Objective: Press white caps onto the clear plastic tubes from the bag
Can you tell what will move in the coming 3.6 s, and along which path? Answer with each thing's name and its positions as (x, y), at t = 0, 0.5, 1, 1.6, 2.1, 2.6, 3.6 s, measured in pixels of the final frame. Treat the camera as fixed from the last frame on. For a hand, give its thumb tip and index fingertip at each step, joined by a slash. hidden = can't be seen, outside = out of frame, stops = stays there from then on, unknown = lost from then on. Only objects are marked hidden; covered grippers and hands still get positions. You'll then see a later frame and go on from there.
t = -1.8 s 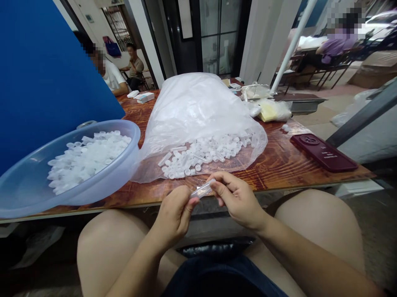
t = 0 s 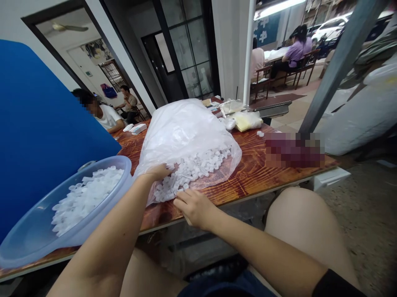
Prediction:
clear plastic tube: hidden hidden (168, 198) (168, 200) (167, 203) (170, 204) (171, 207)
clear plastic tube: hidden (149, 178) (148, 205) (149, 207) (150, 209) (149, 212) (161, 221)
small white cap: hidden hidden (177, 189) (174, 192) (172, 200) (179, 199) (181, 202)
left hand: (177, 166)/(170, 167) (162, 176)/(160, 185) (163, 198)/(163, 201) (164, 199)/(164, 204) (164, 199)/(164, 207) (164, 203)/(165, 207) (173, 211)/(169, 205)
right hand: (181, 208)/(177, 208) (189, 195)/(184, 199) (173, 187)/(183, 186) (175, 194)/(178, 189) (180, 205)/(170, 208) (177, 204)/(177, 179) (176, 197)/(184, 203)

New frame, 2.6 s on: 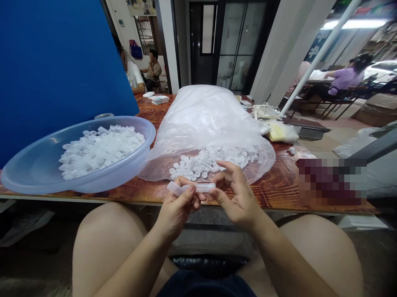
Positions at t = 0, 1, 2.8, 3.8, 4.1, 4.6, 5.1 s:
clear plastic tube: (175, 189) (183, 202) (168, 187) (204, 192) (198, 187) (196, 185) (200, 189)
left hand: (196, 186)/(190, 190) (199, 197)/(193, 189) (166, 174)/(176, 186) (212, 192)/(204, 188) (204, 184)/(198, 186) (199, 182)/(194, 184) (199, 184)/(194, 192)
right hand: (209, 191)/(215, 165) (208, 184)/(209, 192) (188, 226)/(188, 219) (223, 165)/(217, 159) (208, 179)/(207, 175) (210, 184)/(210, 179) (211, 186)/(210, 189)

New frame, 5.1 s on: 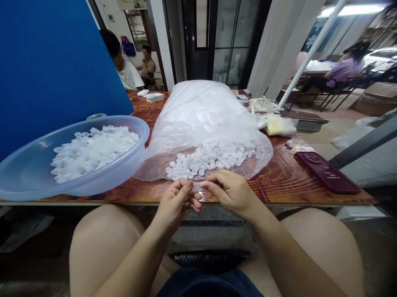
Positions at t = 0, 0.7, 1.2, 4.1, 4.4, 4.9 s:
small white cap: (205, 180) (208, 184) (210, 188) hidden hidden hidden
left hand: (195, 182)/(190, 190) (196, 184)/(191, 185) (184, 182)/(185, 202) (174, 150)/(168, 150) (170, 151)/(167, 149) unknown
right hand: (206, 184)/(206, 187) (203, 187)/(202, 184) (206, 194)/(203, 185) (204, 175)/(200, 174) (206, 175)/(202, 173) (206, 176)/(204, 173)

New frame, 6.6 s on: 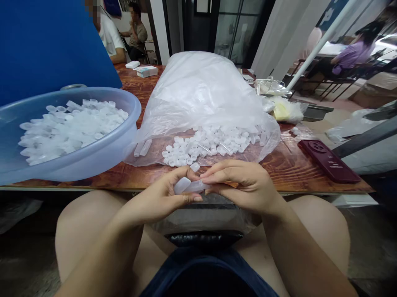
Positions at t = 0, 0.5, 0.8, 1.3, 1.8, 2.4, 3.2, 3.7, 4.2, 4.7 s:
clear plastic tube: (194, 187) (196, 185) (195, 184) (205, 181) (202, 179) (218, 179) hidden hidden hidden hidden
clear plastic tube: (195, 167) (195, 168) (195, 168) (196, 169) (181, 161) (196, 169) (171, 178) (191, 182) (193, 184) (189, 183)
clear plastic tube: (182, 185) (181, 185) (181, 184) (177, 183) (176, 185) (196, 189) (156, 169) (171, 173) (172, 174) (168, 173)
small white cap: hidden (206, 181) (206, 181) (226, 177) (221, 178) (229, 170) hidden hidden hidden hidden
left hand: (204, 196)/(196, 187) (202, 193)/(196, 185) (201, 192)/(194, 185) (201, 194)/(202, 183) (196, 184)/(200, 176) (214, 189)/(213, 179) (178, 164)/(181, 151) (198, 169)/(186, 176) (196, 167)/(181, 179) (194, 167)/(179, 180)
right hand: (211, 187)/(204, 184) (208, 187)/(205, 156) (207, 187)/(203, 174) (220, 185)/(215, 175) (219, 184)/(213, 176) (235, 167)/(231, 169) (196, 217)/(196, 209) (222, 154)/(218, 155) (218, 153)/(212, 151) (201, 177)/(204, 172)

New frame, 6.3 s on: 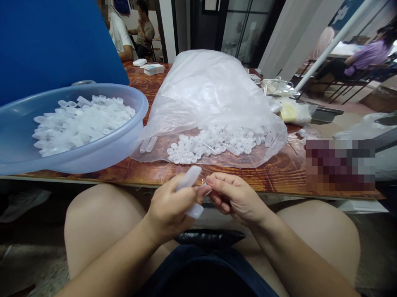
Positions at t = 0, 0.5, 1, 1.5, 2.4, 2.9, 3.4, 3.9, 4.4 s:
clear plastic tube: hidden (212, 192) (220, 192) (243, 185) hidden hidden hidden hidden hidden
clear plastic tube: (194, 210) (204, 178) (194, 167) (195, 164) (184, 168) (193, 177) (191, 178) (202, 185) (204, 182)
clear plastic tube: (189, 179) (182, 177) (182, 192) (181, 183) (156, 172) (170, 175) (171, 176) (189, 186) (192, 185)
small white cap: hidden (231, 196) (237, 194) (258, 171) hidden hidden hidden hidden hidden
left hand: (205, 191)/(191, 199) (200, 169)/(200, 202) (202, 182)/(199, 197) (202, 176)/(196, 191) (179, 173)/(171, 193) (183, 179)/(204, 172) (196, 184)/(208, 165) (203, 191)/(201, 201) (198, 188)/(204, 183)
right hand: (206, 177)/(210, 193) (230, 205)/(227, 190) (236, 201)/(231, 190) (263, 169)/(255, 166) (188, 216)/(189, 220) (220, 154)/(215, 152) (221, 162)/(224, 155) (215, 191)/(200, 192) (200, 185)/(199, 186)

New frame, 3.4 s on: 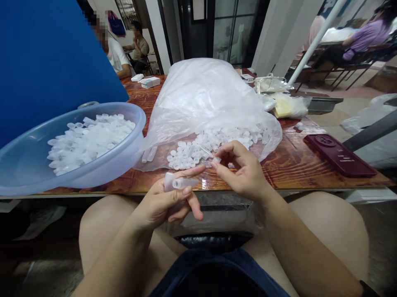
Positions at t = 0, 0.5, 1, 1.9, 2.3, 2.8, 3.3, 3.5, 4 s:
clear plastic tube: (187, 182) (199, 188) (201, 185) (204, 178) (202, 183) (207, 187) stops
clear plastic tube: (169, 182) (188, 190) (192, 189) (175, 182) (173, 181) (180, 188) (178, 184) (178, 184) (181, 196)
small white cap: (216, 161) hidden hidden (219, 174) (217, 182) (225, 187) (223, 183) (224, 182) (223, 180)
left hand: (191, 188)/(204, 169) (201, 194)/(200, 204) (198, 192)/(204, 186) (193, 181)/(198, 185) (193, 183)/(197, 190) (200, 188)/(201, 188) (200, 187)/(205, 188) (200, 187)/(206, 188) (203, 192)/(203, 187)
right hand: (215, 164)/(217, 158) (210, 193)/(195, 195) (197, 189)/(197, 190) (214, 180)/(211, 173) (219, 187)/(208, 179) (222, 179)/(219, 186) (226, 187)/(224, 187) (223, 193)/(220, 175) (222, 186)/(217, 180)

